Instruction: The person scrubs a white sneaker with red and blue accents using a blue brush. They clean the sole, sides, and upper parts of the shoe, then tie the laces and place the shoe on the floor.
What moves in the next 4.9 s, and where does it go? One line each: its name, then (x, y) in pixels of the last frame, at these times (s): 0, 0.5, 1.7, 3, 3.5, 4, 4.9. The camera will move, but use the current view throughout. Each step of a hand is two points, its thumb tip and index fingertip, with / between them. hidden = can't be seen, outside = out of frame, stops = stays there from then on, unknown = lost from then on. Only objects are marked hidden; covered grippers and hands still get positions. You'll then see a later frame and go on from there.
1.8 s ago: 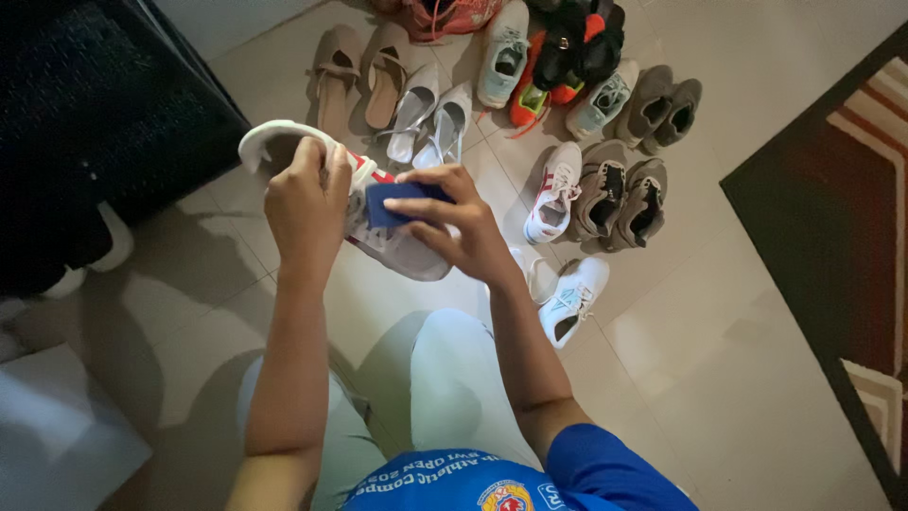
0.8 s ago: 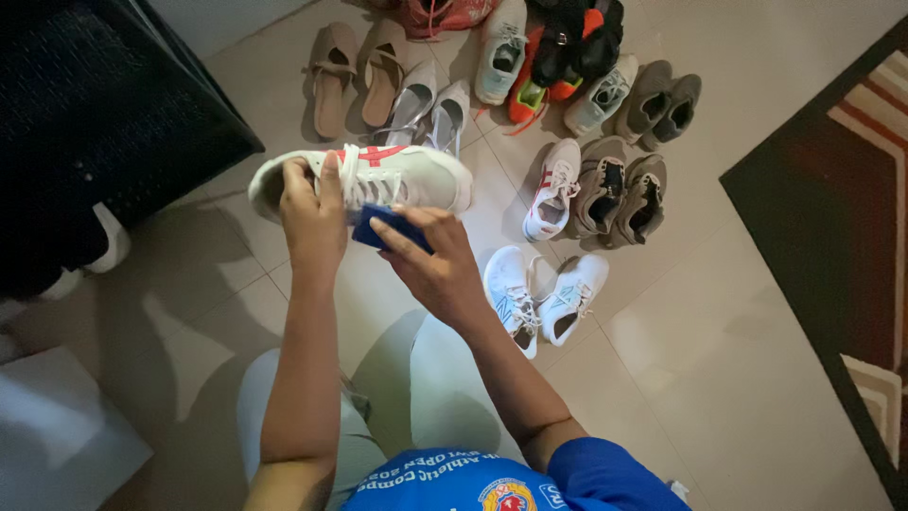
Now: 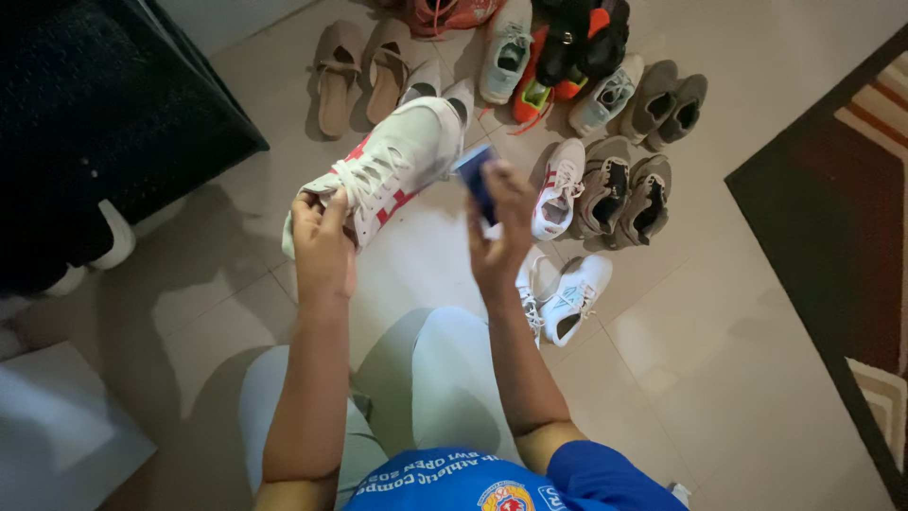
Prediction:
white sneaker with red and blue stripes: (380, 170) (389, 168) (384, 153) (375, 157) (379, 166) (382, 176) (373, 177)
blue shoe brush: (480, 182) (465, 176) (390, 266) (440, 198) (448, 158) (450, 161) (440, 173)
left hand: (337, 190)/(330, 174) (365, 193)/(342, 172) (346, 190)/(361, 179) (337, 191)/(349, 180) (346, 201)/(357, 195) (354, 208)/(360, 193) (352, 206)/(349, 188)
right hand: (461, 206)/(479, 179) (460, 204)/(475, 174) (409, 264)/(400, 257) (438, 221)/(446, 198) (444, 190)/(455, 164) (445, 187)/(454, 158) (438, 201)/(439, 168)

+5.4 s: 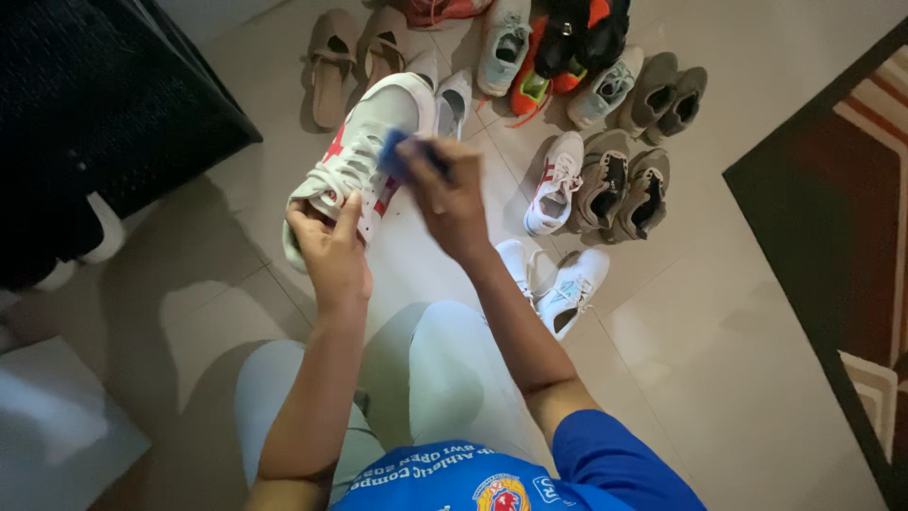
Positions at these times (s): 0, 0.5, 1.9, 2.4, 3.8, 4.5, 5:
white sneaker with red and blue stripes: (362, 163) (359, 171) (360, 204) (374, 204) (389, 223) stops
blue shoe brush: (409, 156) (429, 134) (430, 216) (434, 197) stops
left hand: (353, 195)/(315, 178) (365, 199)/(316, 179) (359, 222)/(347, 219) (379, 207)/(375, 206) (387, 236)/(380, 232) (401, 232)/(400, 216) (382, 204)/(383, 197)
right hand: (409, 175)/(410, 140) (430, 163)/(427, 127) (438, 210)/(449, 210) (390, 229)/(388, 218) (421, 207)/(416, 206) (389, 209)/(391, 200) (413, 215)/(412, 211)

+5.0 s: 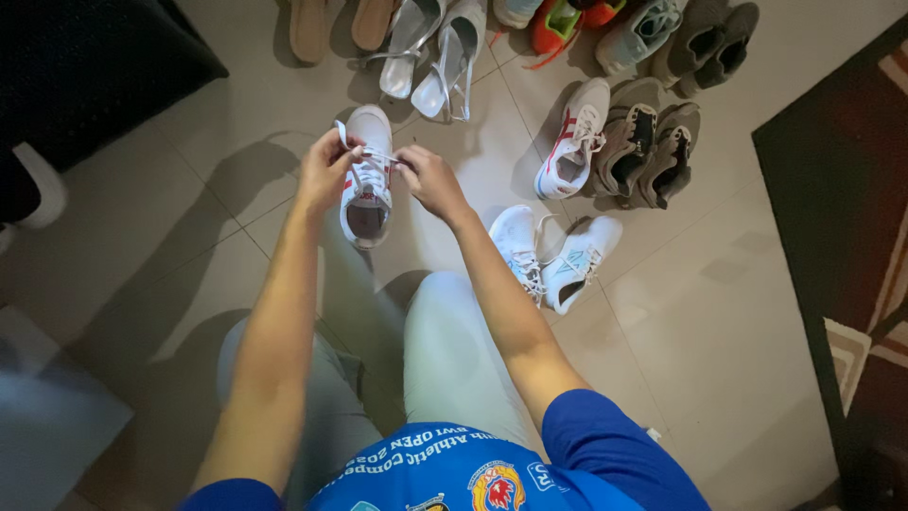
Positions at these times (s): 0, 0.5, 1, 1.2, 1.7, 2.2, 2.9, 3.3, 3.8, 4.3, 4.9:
white sneaker with red and blue stripes: (367, 175) (367, 175) (367, 175) (367, 176) (365, 180) (368, 177) (385, 194) (379, 195) stops
left hand: (360, 148)/(362, 140) (374, 163)/(379, 150) (364, 153)/(370, 148) (353, 145)/(366, 146) (291, 150)/(305, 149) (344, 199)/(339, 183) (373, 228)/(375, 227) (372, 188)/(372, 195) (374, 201)/(359, 187) (374, 208)/(367, 199) (376, 196)/(368, 192)
right hand: (397, 164)/(396, 159) (385, 170)/(377, 163) (385, 180)/(411, 182) (423, 156)/(415, 162) (399, 175)/(416, 183) (396, 200)/(402, 196) (385, 198)/(383, 204) (383, 195)/(380, 190) (381, 194)/(371, 187) (381, 188)/(379, 190) (381, 210)/(375, 199)

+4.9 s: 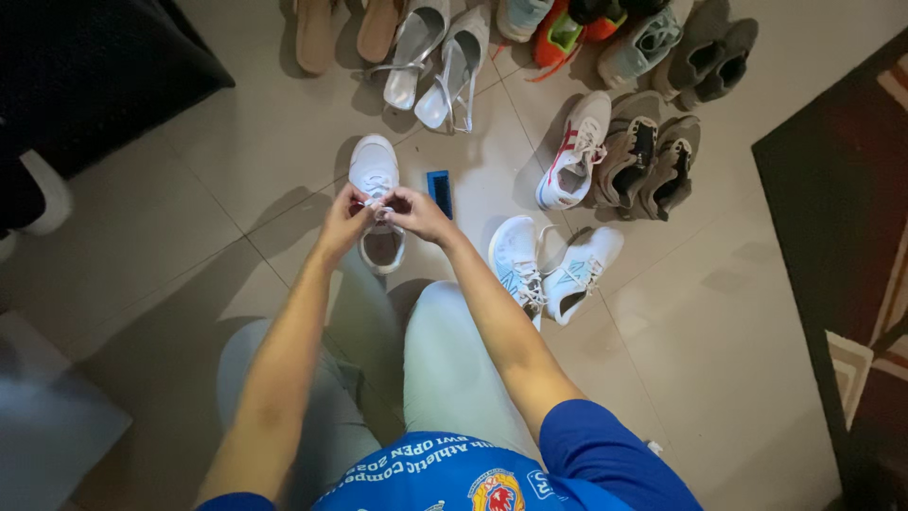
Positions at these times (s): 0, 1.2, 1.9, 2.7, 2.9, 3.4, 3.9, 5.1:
white sneaker with red and blue stripes: (377, 199) (376, 197) (373, 191) (200, 130) (150, 129) (139, 128) (110, 110) (80, 111)
left hand: (378, 202)/(370, 198) (366, 193)/(360, 195) (364, 199)/(345, 190) (247, 196)/(195, 169) (211, 195)/(153, 169) (196, 186)/(145, 165) (157, 148)/(121, 140) (78, 94)/(112, 106)
right hand: (383, 216)/(377, 205) (403, 196)/(391, 198) (394, 231)/(424, 205) (265, 188)/(256, 147) (224, 183)/(206, 139) (199, 168)/(187, 125) (162, 135)/(154, 90) (73, 89)/(98, 94)

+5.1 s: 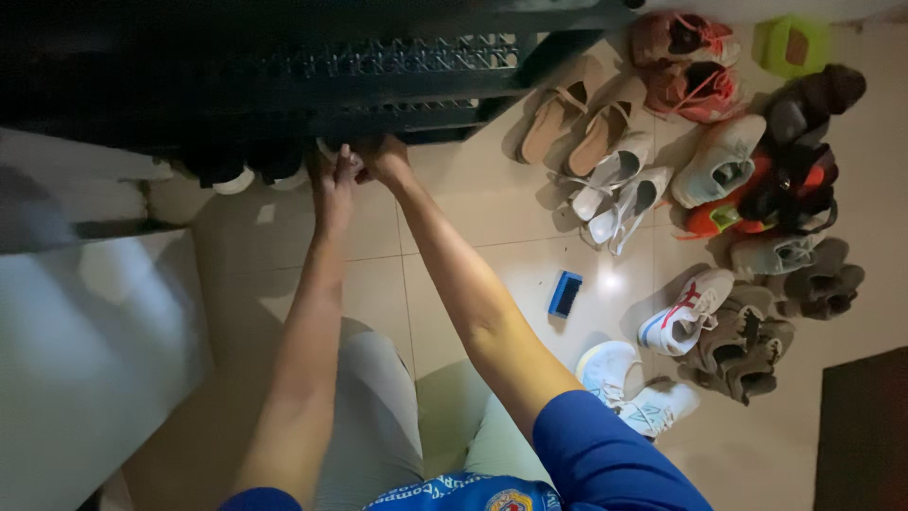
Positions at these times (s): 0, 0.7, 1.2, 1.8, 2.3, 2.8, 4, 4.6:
white sneaker with red and blue stripes: (340, 153) (394, 168) stops
white sneaker with red and blue stripes: (687, 312) (687, 312) (687, 312) (687, 312) (544, 204) (545, 203) (543, 228) (522, 232)
left hand: (349, 144)/(352, 154) (386, 194)/(366, 179) (464, 202)/(450, 169) (481, 215)/(474, 179) (489, 228)/(485, 194) (483, 233)/(476, 199) (464, 251)/(465, 215) (453, 247)/(449, 230)
right hand: (344, 138)/(349, 143) (394, 179)/(393, 162) (506, 209)/(534, 178) (498, 233)/(526, 198) (484, 255)/(484, 227) (472, 259)/(481, 230) (472, 284)/(475, 268) (485, 299)/(510, 267)

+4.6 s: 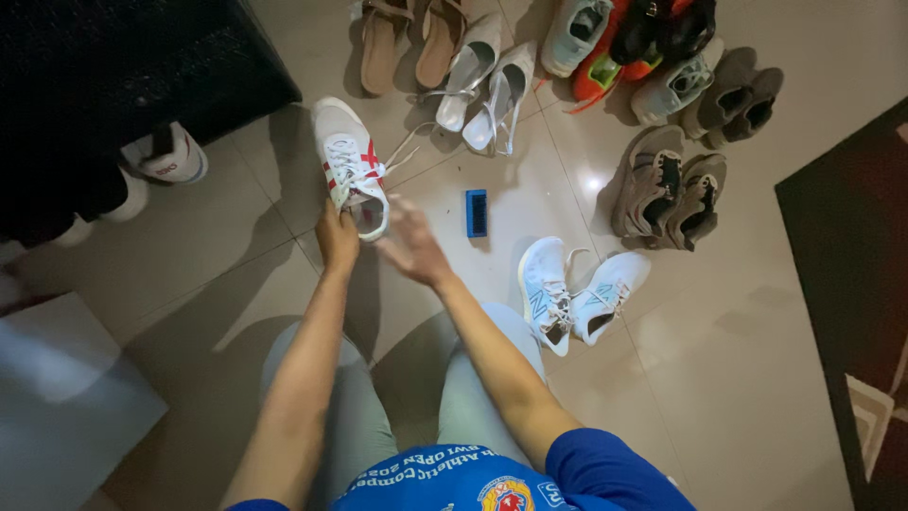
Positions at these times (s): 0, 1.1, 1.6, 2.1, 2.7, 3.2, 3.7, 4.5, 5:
white sneaker with red and blue stripes: (350, 168) (377, 161) (394, 137) (404, 142) (416, 145) (423, 149) (425, 160) (429, 159) (420, 156)
blue shoe brush: (477, 213) (458, 189) (451, 183) (473, 87) (471, 91) (468, 70) (451, 26) (459, 32) (476, 58)
left hand: (344, 209)/(335, 194) (359, 218)/(362, 193) (365, 202)/(373, 176) (360, 218)/(368, 177) (373, 211)/(374, 183) (378, 220)/(371, 184) (387, 225)/(370, 188) (382, 225)/(373, 186) (373, 223)/(369, 186)
right hand: (382, 247)/(393, 206) (452, 191)/(456, 180) (455, 200)/(450, 163) (471, 119)/(471, 71) (467, 115)/(473, 70) (456, 98)/(461, 51) (428, 63)/(429, 21) (448, 60)/(449, 10) (477, 87)/(483, 39)

